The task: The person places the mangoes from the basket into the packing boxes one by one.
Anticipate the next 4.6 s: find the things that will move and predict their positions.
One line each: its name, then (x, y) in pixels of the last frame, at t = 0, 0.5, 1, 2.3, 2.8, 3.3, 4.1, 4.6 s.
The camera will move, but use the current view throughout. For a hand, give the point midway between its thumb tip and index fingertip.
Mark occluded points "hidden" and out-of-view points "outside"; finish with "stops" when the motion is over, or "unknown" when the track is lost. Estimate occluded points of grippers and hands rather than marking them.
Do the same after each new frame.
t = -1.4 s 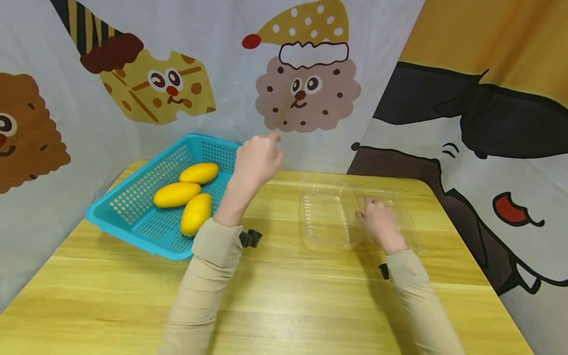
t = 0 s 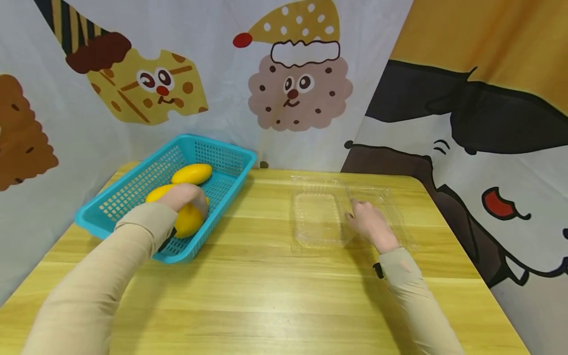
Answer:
yellow mango: (189, 218) (191, 216) (192, 201) (264, 166) (303, 182) (323, 195) (330, 202) (328, 203)
left hand: (199, 215) (202, 204) (203, 193) (281, 163) (314, 172) (330, 189) (333, 190) (323, 176)

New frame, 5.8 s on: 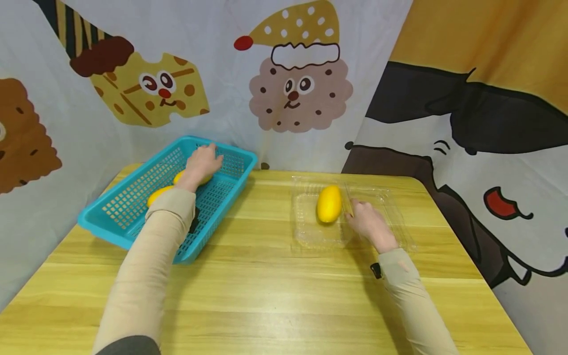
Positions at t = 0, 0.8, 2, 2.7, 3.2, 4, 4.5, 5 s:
yellow mango: (191, 177) (197, 174) (204, 177) (218, 155) (248, 156) (292, 169) (310, 186) (311, 194)
left hand: (219, 151) (202, 173) (212, 173) (227, 150) (257, 151) (301, 166) (318, 182) (320, 187)

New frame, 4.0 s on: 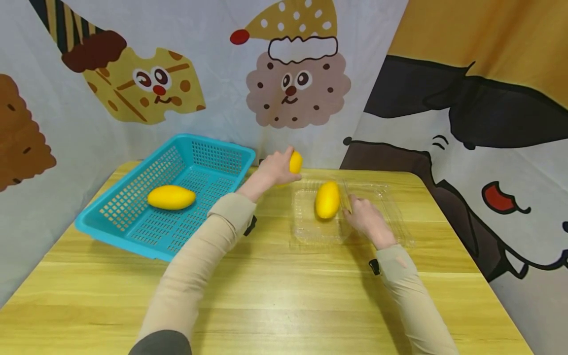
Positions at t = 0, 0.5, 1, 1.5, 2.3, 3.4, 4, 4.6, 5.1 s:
yellow mango: (290, 166) (308, 183) (309, 190) (306, 196) stops
yellow mango: (171, 197) (171, 197) (171, 197) (171, 197) (171, 197) (173, 198) (173, 199) (181, 195) (201, 173)
left hand: (299, 162) (316, 179) (319, 184) (315, 182) (297, 156) (186, 190) (176, 196) (188, 190) (211, 172)

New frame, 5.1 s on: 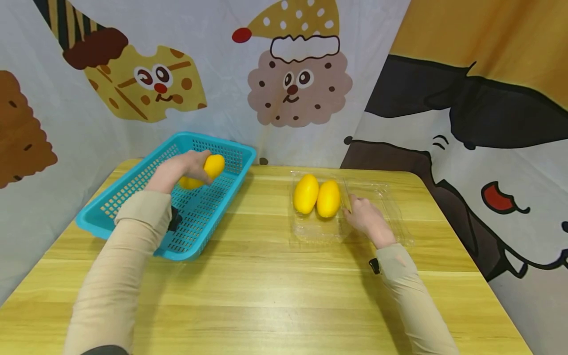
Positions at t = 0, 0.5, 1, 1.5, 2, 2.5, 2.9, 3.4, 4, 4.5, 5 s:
yellow mango: (202, 172) (248, 165) (298, 191) (318, 214) (320, 225) stops
left hand: (212, 170) (258, 164) (309, 191) (325, 216) (328, 217) (311, 192) (296, 190) (292, 196) stops
right hand: (349, 203) (349, 202) (349, 202) (349, 202) (349, 202) (348, 202) (348, 202) (348, 202) (381, 200) (401, 215) (413, 188)

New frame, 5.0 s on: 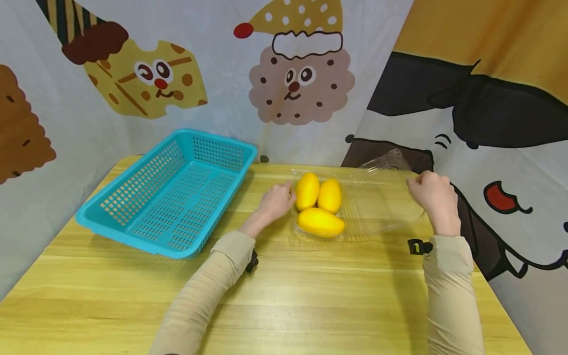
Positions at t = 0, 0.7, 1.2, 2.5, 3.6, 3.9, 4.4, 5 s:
clear plastic clamshell box: (348, 204) (331, 202) (322, 203) stops
left hand: (294, 195) (294, 194) (293, 192) (297, 173) stops
right hand: (415, 187) (359, 174) (346, 185) unknown

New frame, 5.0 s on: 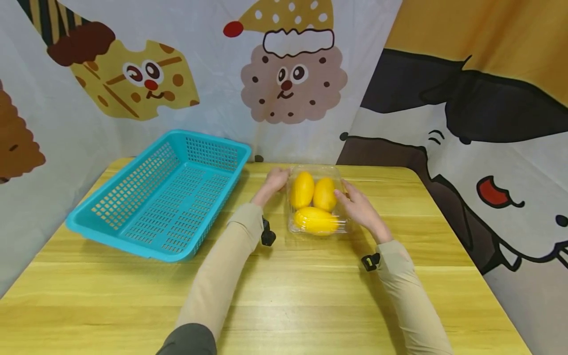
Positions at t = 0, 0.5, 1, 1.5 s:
left hand: (291, 174) (288, 185) (290, 212) (294, 232)

